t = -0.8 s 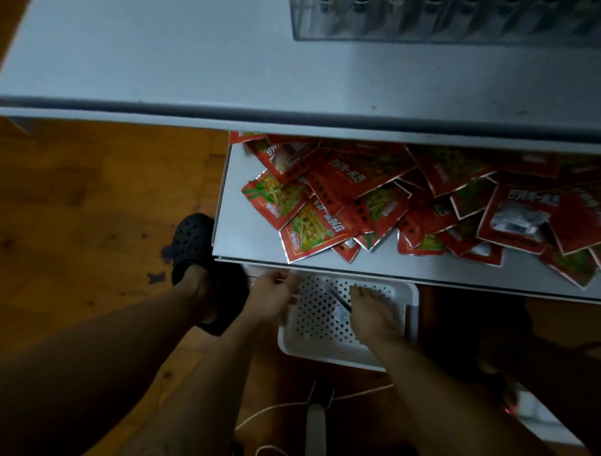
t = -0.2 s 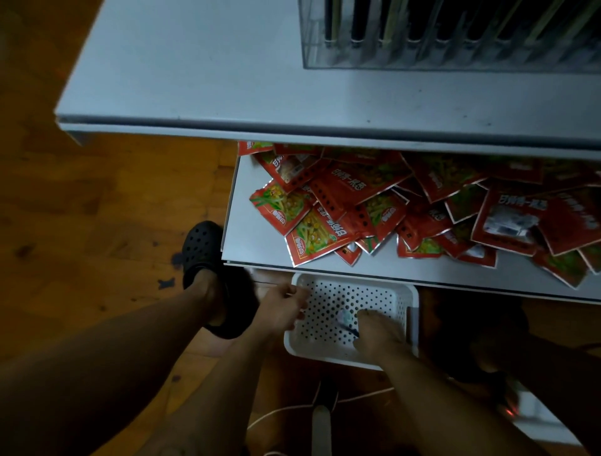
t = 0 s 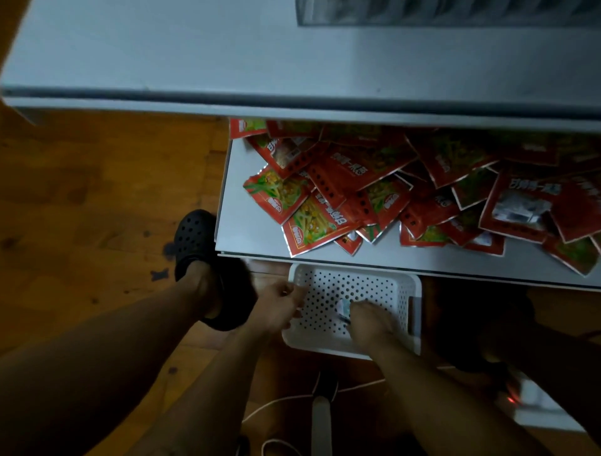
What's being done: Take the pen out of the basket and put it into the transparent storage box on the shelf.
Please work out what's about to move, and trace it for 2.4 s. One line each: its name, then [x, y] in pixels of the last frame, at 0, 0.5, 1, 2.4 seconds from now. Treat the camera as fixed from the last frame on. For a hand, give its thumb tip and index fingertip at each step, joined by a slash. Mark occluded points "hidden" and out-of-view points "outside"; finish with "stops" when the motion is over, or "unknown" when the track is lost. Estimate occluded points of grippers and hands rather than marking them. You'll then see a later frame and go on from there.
black pen in clear sleeve: [346, 321] [355, 299] [421, 316] hidden
left hand: [305, 281]/[303, 292] [313, 267]/[313, 278] [384, 248]/[387, 267] outside
right hand: [355, 323]/[355, 312] [349, 310]/[349, 297] [411, 314]/[403, 219] unknown

